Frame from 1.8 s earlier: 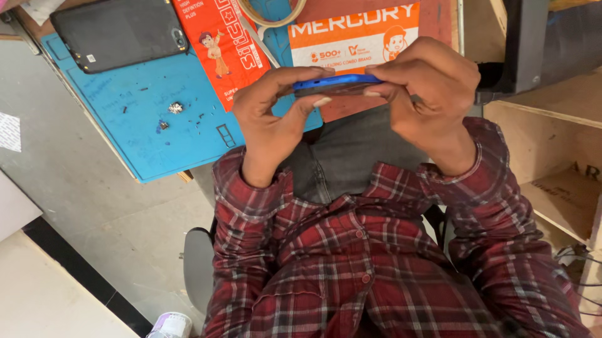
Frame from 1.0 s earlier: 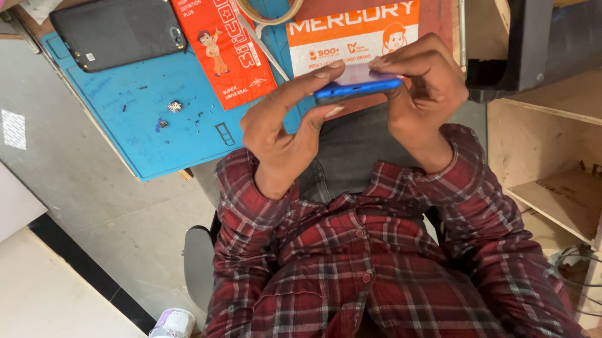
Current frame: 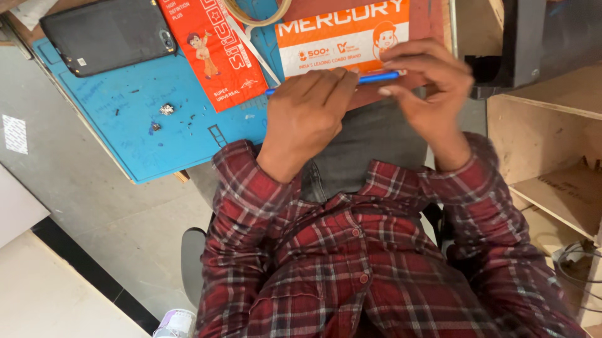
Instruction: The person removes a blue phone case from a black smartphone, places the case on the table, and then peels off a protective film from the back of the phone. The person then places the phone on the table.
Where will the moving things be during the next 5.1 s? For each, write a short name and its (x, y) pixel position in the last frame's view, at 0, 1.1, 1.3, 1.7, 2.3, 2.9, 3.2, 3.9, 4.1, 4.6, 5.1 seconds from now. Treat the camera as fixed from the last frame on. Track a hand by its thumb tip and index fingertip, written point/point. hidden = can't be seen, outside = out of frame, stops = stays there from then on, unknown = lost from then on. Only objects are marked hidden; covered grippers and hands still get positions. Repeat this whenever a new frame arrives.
blue phone back cover: (346, 81) (333, 67) (332, 55) (326, 59) (335, 72) (377, 52) (397, 44) (338, 67) (342, 70) (338, 77) (330, 86)
black phone back cover: (109, 35) (109, 35) (109, 35) (109, 35) (109, 35) (109, 35) (151, 73) (213, 164) (229, 161) (229, 172) (221, 172)
left hand: (339, 94)/(351, 68) (318, 87)/(325, 70) (318, 79)/(323, 66) (287, 61)/(266, 39) (295, 61)/(285, 58) (200, 61)/(185, 52) (163, 67)/(152, 69) (247, 104)/(240, 83) (259, 101)/(251, 81) (260, 106)/(250, 88) (258, 115)/(252, 78)
right hand: (379, 80)/(386, 61) (398, 72)/(396, 73) (383, 61)/(390, 72) (364, 82)/(375, 49) (368, 85)/(370, 33) (384, 110)/(394, 37) (401, 101)/(364, 73) (345, 112)/(343, 73) (348, 111)/(345, 73) (346, 116)/(340, 77) (344, 124)/(345, 89)

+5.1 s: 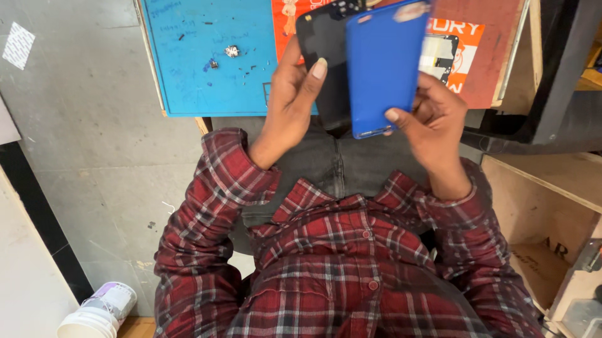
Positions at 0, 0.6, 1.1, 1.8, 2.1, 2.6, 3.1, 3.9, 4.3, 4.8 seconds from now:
blue phone back cover: (385, 69) (361, 76) (361, 78) (359, 79) (359, 80) (365, 79) (371, 77) (493, 30) (478, 36) (478, 34)
black phone back cover: (327, 64) (347, 18) (347, 21) (363, 20) (365, 19) (360, 26) (325, 58) (352, 63) (352, 59) (358, 57)
left hand: (321, 66)/(324, 32) (323, 75)/(344, 52) (326, 76)/(345, 51) (320, 77)/(344, 66) (320, 79)/(347, 69) (352, 101)/(356, 70) (351, 99)/(356, 64) (342, 92)/(349, 56) (338, 90)/(346, 55) (337, 88)/(342, 57)
right hand: (386, 109)/(397, 76) (373, 107)/(395, 69) (380, 98)/(395, 69) (381, 99)/(400, 71) (382, 96)/(400, 68) (385, 94)/(400, 70) (400, 92)/(412, 70) (504, 49)/(520, 30) (500, 49)/(517, 28) (498, 47)/(517, 29)

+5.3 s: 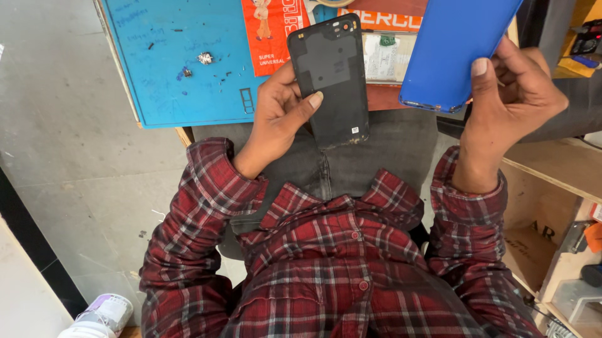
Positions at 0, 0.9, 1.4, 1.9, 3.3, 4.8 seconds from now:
black phone back cover: (330, 81) (329, 86) (329, 82) (329, 82) (250, 95) (256, 108)
left hand: (319, 98)/(320, 57) (312, 93)/(309, 46) (315, 93)/(310, 48) (315, 94)/(313, 53) (262, 70)/(299, 78) (252, 72)/(280, 116)
right hand: (475, 55)/(495, 35) (475, 58)/(492, 35) (473, 57)/(488, 37) (473, 56)/(487, 36) (491, 56)/(501, 35) (484, 57)/(490, 41)

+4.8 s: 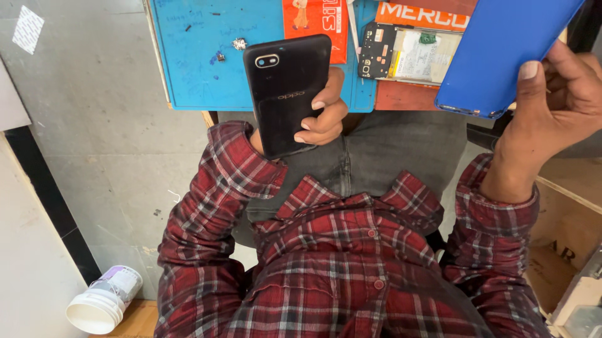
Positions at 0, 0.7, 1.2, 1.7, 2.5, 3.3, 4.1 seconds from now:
blue phone back cover: (503, 45) (499, 46) (316, 33) outside outside stops
black phone back cover: (288, 96) (295, 113) (298, 153) (304, 171) (303, 179) stops
small shiny metal part: (240, 43) (240, 43) (240, 43) (240, 43) (254, 53) (264, 36) (213, 5)
left hand: (289, 59)/(310, 106) (294, 91)/(305, 88) (291, 156)/(292, 141) (293, 173)/(295, 155) (293, 185)/(296, 167) stops
right hand: (527, 65)/(535, 48) (522, 70)/(556, 43) (353, 63)/(338, 36) outside (265, 49)/(265, 53) (273, 40)/(273, 38) (216, 5)/outside

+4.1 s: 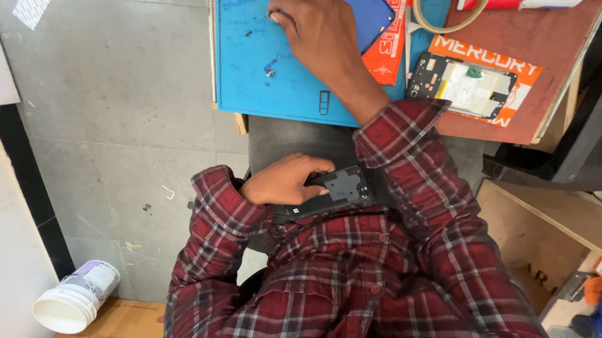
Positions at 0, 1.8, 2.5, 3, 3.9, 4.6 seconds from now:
black phone back cover: (329, 192) (330, 164) (390, 146) (385, 151) stops
left hand: (320, 194)/(328, 179) (323, 167)/(322, 154) (389, 149)/(383, 137) (386, 151)/(382, 134) (376, 150)/(386, 109) (365, 139)/(378, 110)

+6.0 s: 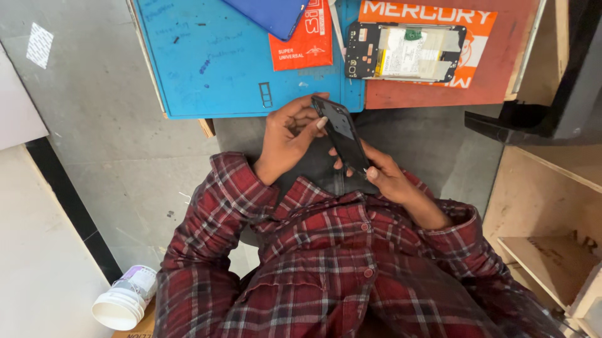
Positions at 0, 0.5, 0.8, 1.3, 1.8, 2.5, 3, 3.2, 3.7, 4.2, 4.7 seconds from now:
black phone back cover: (342, 134) (341, 144) (338, 144) (340, 144) (426, 91) (400, 50) (404, 48) (404, 48) (405, 46) (410, 39) (421, 34)
phone body with exposed battery: (404, 53) (404, 53) (404, 53) (404, 53) (404, 53) hidden hidden hidden hidden hidden (420, 52)
left hand: (323, 120)/(325, 95) (317, 118)/(325, 100) (311, 112)/(318, 98) (310, 110)/(317, 101) (310, 100)/(317, 86) (350, 57)/(339, 63) (355, 51)/(339, 65) (356, 55)/(341, 64) (357, 57)/(337, 66) (363, 72)/(365, 34) (384, 46)/(393, 22)
right hand: (370, 171)/(342, 137) (365, 179)/(345, 134) (364, 182)/(342, 140) (369, 181)/(340, 146) (415, 143)/(440, 92) (413, 91)/(411, 52) (415, 88)/(408, 53) (415, 85)/(408, 51) (418, 83)/(411, 47) (431, 76)/(440, 40) (445, 58)/(448, 32)

